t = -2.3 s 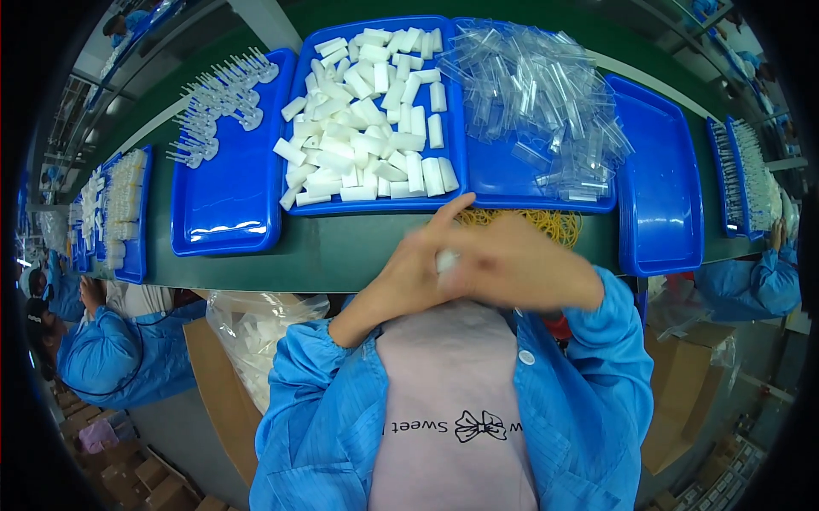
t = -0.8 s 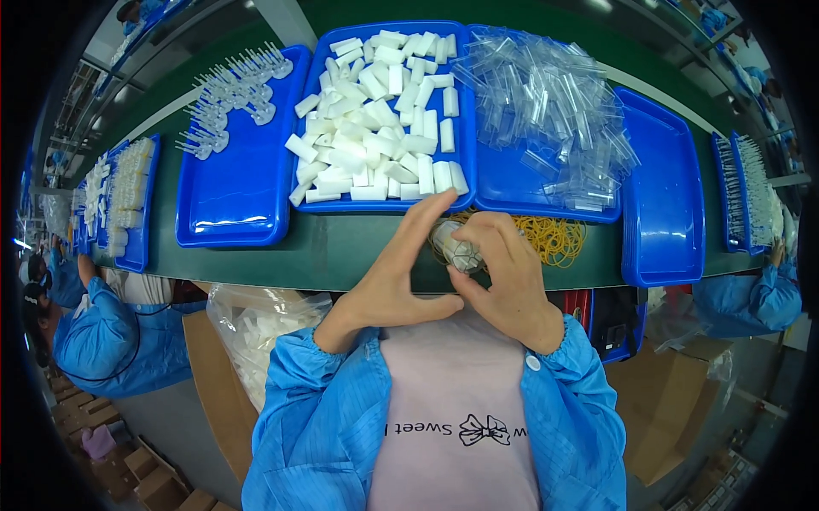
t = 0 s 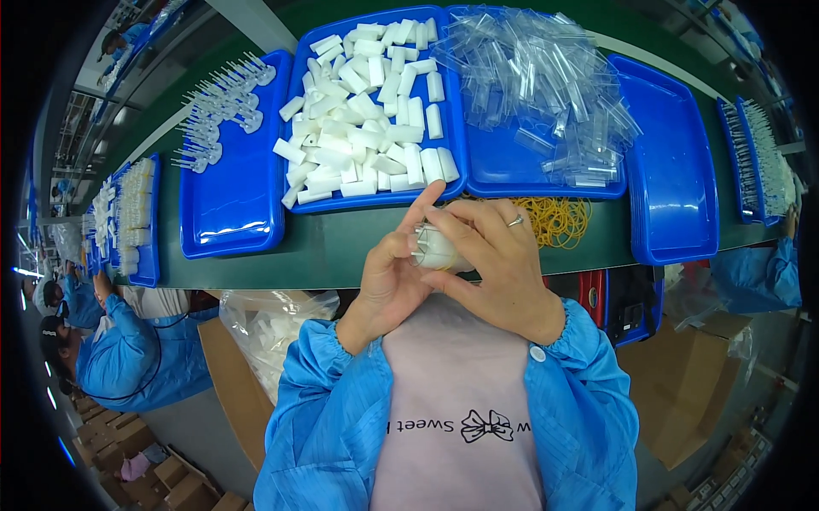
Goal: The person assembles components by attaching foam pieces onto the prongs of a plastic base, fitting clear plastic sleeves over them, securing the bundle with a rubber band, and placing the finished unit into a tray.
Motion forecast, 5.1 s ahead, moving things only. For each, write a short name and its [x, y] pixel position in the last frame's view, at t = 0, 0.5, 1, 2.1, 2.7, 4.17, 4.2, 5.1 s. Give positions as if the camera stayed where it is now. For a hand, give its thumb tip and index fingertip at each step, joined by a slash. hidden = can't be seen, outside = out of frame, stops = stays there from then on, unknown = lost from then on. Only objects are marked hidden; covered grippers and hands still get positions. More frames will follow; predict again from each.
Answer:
banded bundle of sleeved white foam pieces: [438, 248] [461, 245] [459, 239] [478, 285] [463, 315] [454, 272] [462, 271] [486, 264]
left hand: [416, 242]/[437, 187] [417, 245]/[436, 186] [437, 277]/[426, 247] [423, 289]/[450, 281] [424, 354]/[440, 318] [421, 309]/[384, 238] [433, 321]/[395, 246] [473, 309]/[522, 240]
right hand: [438, 279]/[435, 219] [455, 268]/[460, 209] [459, 264]/[460, 208] [482, 309]/[461, 259] [482, 317]/[471, 288] [465, 299]/[452, 235] [465, 301]/[453, 232] [506, 257]/[472, 196]

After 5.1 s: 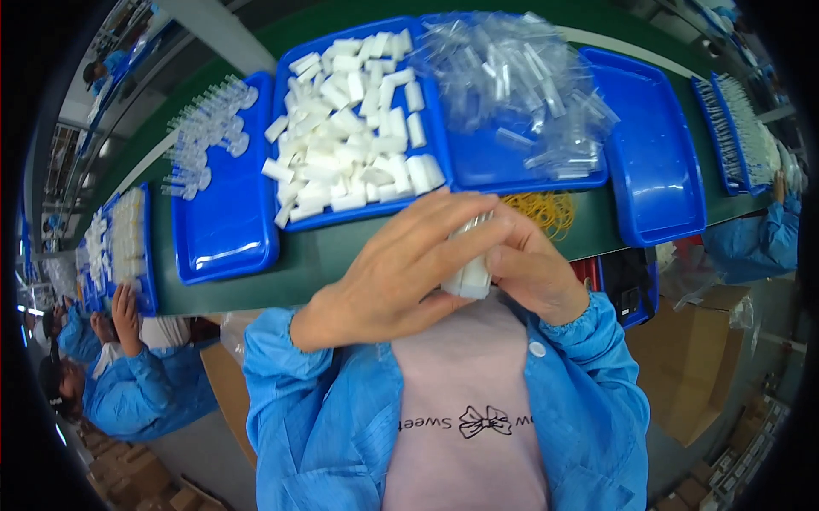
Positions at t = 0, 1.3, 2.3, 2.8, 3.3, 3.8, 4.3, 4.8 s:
banded bundle of sleeved white foam pieces: [471, 262] hidden hidden hidden hidden hidden [658, 83] [658, 83]
left hand: [465, 306]/[502, 234] [316, 204]/[311, 190] [301, 209]/[305, 202] [301, 217]/[304, 209] [293, 221]/[297, 212] [299, 227]/[300, 216] [285, 229]/[289, 218] [273, 245]/[278, 234]
right hand: [489, 252]/[450, 200] [623, 78]/[627, 64] [631, 77]/[625, 64] [626, 77]/[629, 65] [635, 72]/[634, 67] [630, 76]/[631, 75] [635, 52]/[637, 53] outside

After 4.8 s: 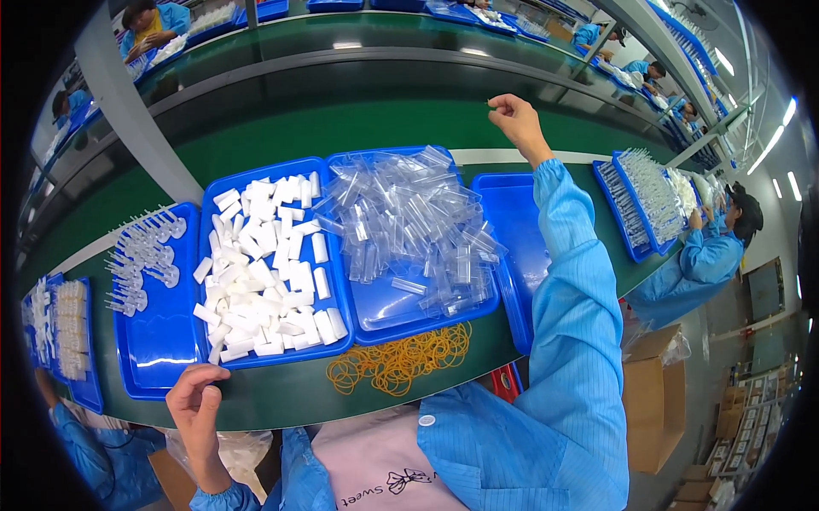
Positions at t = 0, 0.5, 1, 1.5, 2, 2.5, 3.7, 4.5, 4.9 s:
round plastic base with prongs: hidden hidden hidden hidden hidden [163, 276] [257, 412] [259, 407] [269, 412]
left hand: [217, 387]/[219, 374] [195, 384]/[198, 372] [192, 378]/[194, 366] [202, 355]/[203, 340] [182, 276]/[178, 262] [168, 277]/[161, 264] [259, 420]/[246, 405] [263, 411]/[247, 401] [273, 418]/[260, 403]
right hand: [493, 115]/[490, 108] [461, 83]/[469, 79] [457, 90]/[468, 64] [417, 93]/[407, 60] [442, 179]/[447, 143] [419, 229]/[431, 193] [327, 225]/[332, 203] [314, 243]/[308, 225] [296, 283]/[290, 266]

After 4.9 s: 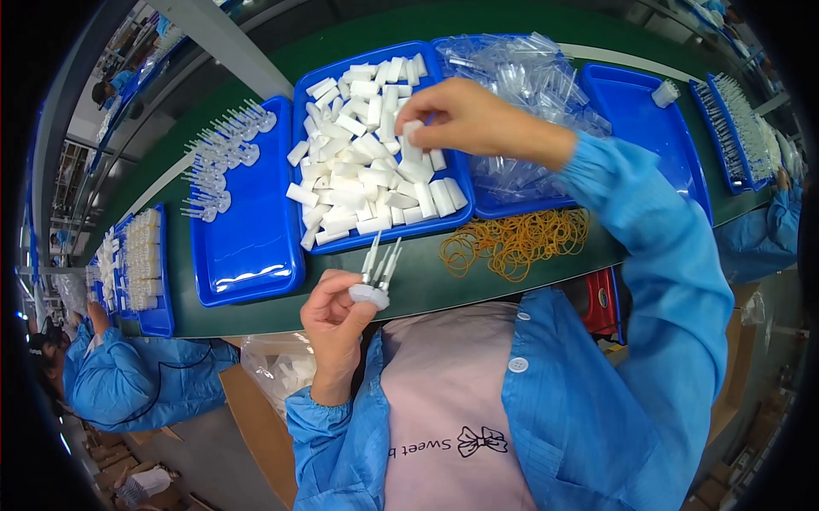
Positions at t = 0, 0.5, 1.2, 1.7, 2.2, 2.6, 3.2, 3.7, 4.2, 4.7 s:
round plastic base with prongs: [369, 294] [421, 323] [432, 311] [401, 299] [390, 290] [395, 288] [398, 289] [398, 290] [386, 291] [389, 286]
white foam piece: [412, 141] [475, 225] [454, 295] [416, 272] [404, 262] [410, 262] [410, 262] [411, 263] [414, 269] [411, 270]
white foam piece: hidden hidden hidden [411, 192] [405, 177] [404, 195] [404, 192] [400, 211] [395, 258] [395, 259]
left hand: [373, 301]/[358, 284] [423, 333]/[418, 310] [437, 321]/[423, 265] [403, 307]/[395, 285] [384, 294]/[378, 280] [388, 292]/[389, 278] [390, 293]/[390, 279] [389, 293]/[388, 277] [387, 296]/[349, 258] [384, 289]/[368, 264]
right hand: [412, 143]/[403, 130] [490, 210]/[476, 200] [468, 277]/[466, 275] [406, 206]/[401, 186] [404, 167]/[397, 157] [403, 172]/[396, 173] [404, 171]/[401, 171] [400, 188]/[396, 189] [402, 235]/[407, 236] [397, 248]/[395, 236]

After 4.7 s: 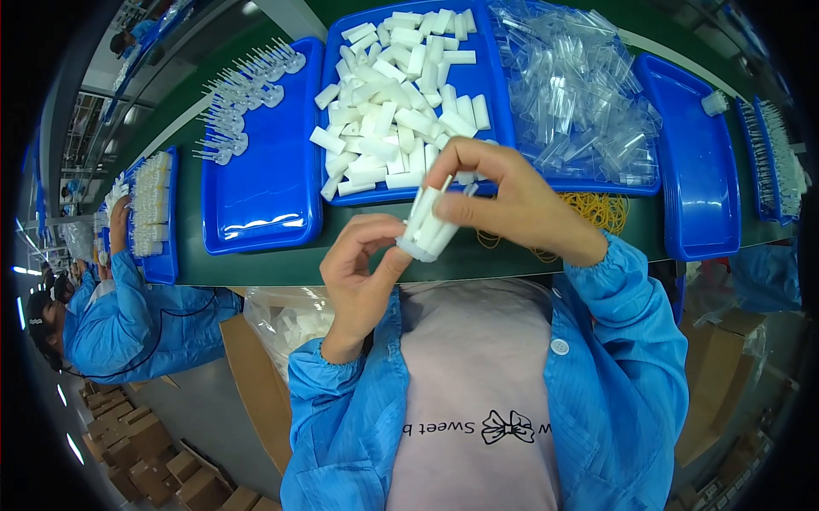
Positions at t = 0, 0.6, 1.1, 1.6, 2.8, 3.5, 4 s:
round plastic base with prongs: [416, 249] [401, 239] [422, 251] [433, 261] [430, 257] [439, 263] [432, 250]
white foam piece: [442, 235] [425, 216] [445, 230] [459, 241] [455, 231] [463, 242] [455, 226]
white foam piece: [427, 221] [410, 208] [436, 224] [450, 235] [443, 227] hidden hidden
white foam piece: hidden [461, 165] [449, 172] [442, 218] [431, 223] hidden hidden
white foam piece: hidden hidden hidden hidden [468, 138] [460, 192] [437, 219]
left hand: [410, 252]/[396, 222] [395, 243]/[387, 226] [417, 256]/[425, 239] [425, 274]/[436, 254] [414, 257]/[421, 240] [419, 281]/[443, 260] [421, 259]/[418, 241]
right hand: [435, 210]/[432, 195] [457, 161]/[465, 146] [449, 149]/[449, 155] [451, 215]/[463, 211] [469, 149]/[451, 108] [470, 167]/[447, 161] [460, 185]/[450, 169]

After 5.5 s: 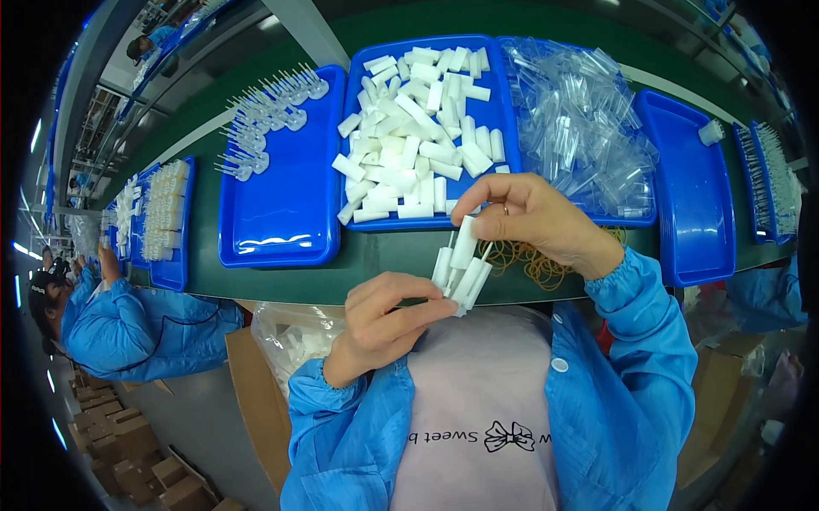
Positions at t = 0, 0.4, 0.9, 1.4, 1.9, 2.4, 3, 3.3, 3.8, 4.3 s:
round plastic base with prongs: [450, 304] [452, 302] [461, 281] [433, 270] [459, 290] [471, 303] [477, 303] [463, 292] [458, 281] [446, 275]
white foam piece: [465, 243] [462, 277] [469, 262] hidden hidden hidden hidden hidden hidden hidden
clear plastic sleeve: hidden hidden hidden hidden [565, 191] [526, 239] [515, 251] [512, 255] [521, 258] [512, 263]
left hand: [435, 314]/[448, 300] [446, 315]/[447, 306] [461, 295]/[435, 243] [432, 272]/[413, 221] [452, 284]/[436, 226] [471, 303]/[467, 243] [477, 301]/[476, 243] [466, 287]/[447, 247] [493, 305]/[479, 249] [482, 289]/[473, 253]
right hand: [475, 228]/[457, 215] [465, 271]/[473, 271] [472, 261]/[479, 250] [571, 177]/[557, 161] [548, 207]/[546, 178] [538, 247]/[517, 205] [525, 270]/[503, 234] [530, 262]/[513, 221] [542, 268]/[534, 229] [534, 277]/[531, 236]

